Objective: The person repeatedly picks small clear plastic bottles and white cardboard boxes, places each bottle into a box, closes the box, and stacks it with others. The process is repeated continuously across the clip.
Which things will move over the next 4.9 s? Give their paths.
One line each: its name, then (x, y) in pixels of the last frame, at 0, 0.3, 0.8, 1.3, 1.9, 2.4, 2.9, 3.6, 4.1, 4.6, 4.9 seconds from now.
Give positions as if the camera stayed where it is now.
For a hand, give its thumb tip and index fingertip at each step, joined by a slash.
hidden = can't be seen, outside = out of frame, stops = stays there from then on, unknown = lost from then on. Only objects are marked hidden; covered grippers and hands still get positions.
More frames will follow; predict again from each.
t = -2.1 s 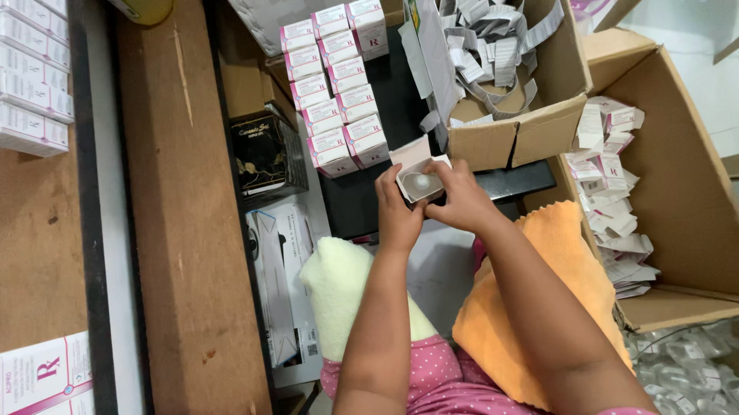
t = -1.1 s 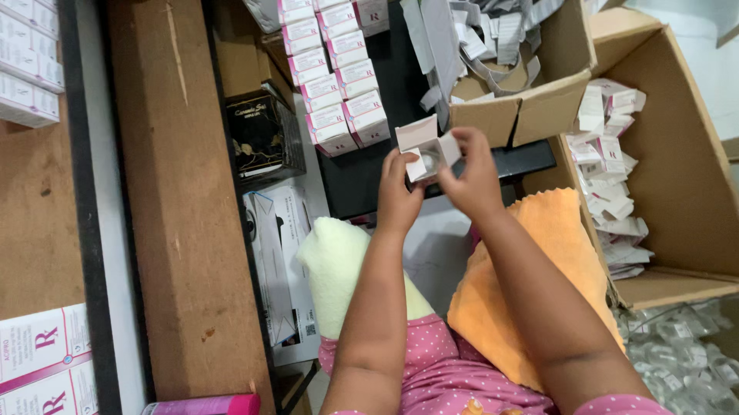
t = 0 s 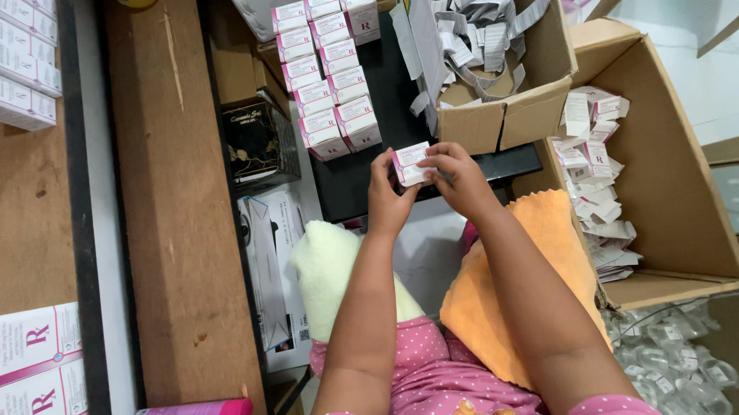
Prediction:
white and pink carton: (412, 165) (411, 164) (411, 162) (404, 160) (397, 149) (391, 92) (371, 11) (373, 24) stops
left hand: (420, 182)/(391, 154) (416, 182)/(392, 154) (418, 188)/(407, 149) (427, 185)/(396, 145) (393, 166)/(394, 131) (384, 81)/(389, 71) (364, 18)/outside (425, 97)/(404, 60) (483, 218)/(472, 183) (615, 304)/(636, 288) (591, 308)/(590, 292)
right hand: (426, 177)/(419, 163) (425, 178)/(418, 166) (419, 188)/(418, 174) (429, 186)/(420, 155) (415, 172)/(412, 149) (413, 159)/(411, 140) (404, 149)/(407, 133) (415, 150)/(418, 140) (487, 158)/(490, 146) (568, 354)/(570, 345) (583, 391)/(602, 378)

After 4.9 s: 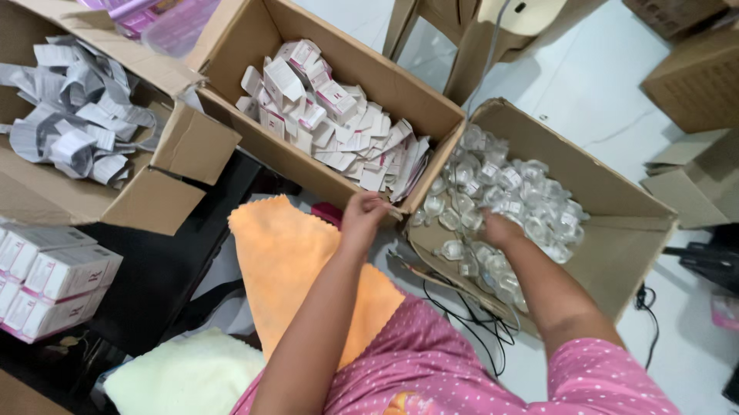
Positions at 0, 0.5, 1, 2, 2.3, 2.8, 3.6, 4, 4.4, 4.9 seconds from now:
small clear plastic bottle: hidden hidden hidden (358, 172) (368, 160) (368, 165) (102, 366) (124, 348) (71, 392) (71, 392)
white and pink carton: hidden hidden hidden hidden hidden (371, 102) (93, 246) (137, 206) (155, 246) (174, 315)
left hand: (385, 204)/(378, 191) (391, 186)/(384, 178) (386, 180)/(380, 172) (394, 184)/(364, 169) (405, 179)/(370, 147) (411, 175)/(368, 144) (141, 320)/(94, 361) (158, 311)/(122, 346) (156, 327)/(78, 381) (216, 303)/(92, 354)
right hand: (478, 233)/(481, 208) (476, 137)/(476, 115) (459, 143)/(470, 120) (367, 157)/(367, 149) (341, 160)/(341, 154) (400, 117)/(389, 118) (132, 270)/(130, 264) (201, 212)/(204, 188) (197, 226)/(174, 202) (183, 290)/(159, 280)

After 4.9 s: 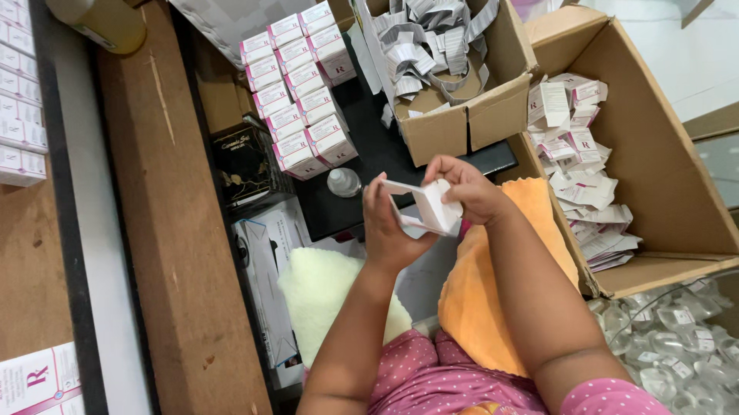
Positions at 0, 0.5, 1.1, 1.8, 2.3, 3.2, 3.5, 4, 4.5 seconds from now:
white and pink carton: (421, 206) (365, 177) (388, 186) (390, 191) (389, 180) stops
left hand: (442, 225)/(380, 183) (359, 195)/(353, 173) (359, 190)/(402, 181) (358, 191)/(407, 183) (356, 187)/(408, 179) (373, 193)/(408, 184) (393, 198)/(397, 182) (423, 202)/(375, 179) (416, 198)/(364, 177)
right hand: (442, 197)/(430, 174) (420, 203)/(408, 176) (397, 228)/(394, 177) (400, 226)/(397, 170) (410, 227)/(406, 214) (420, 209)/(409, 198) (417, 211)/(411, 194) (414, 205)/(426, 160) (417, 167)/(415, 157)

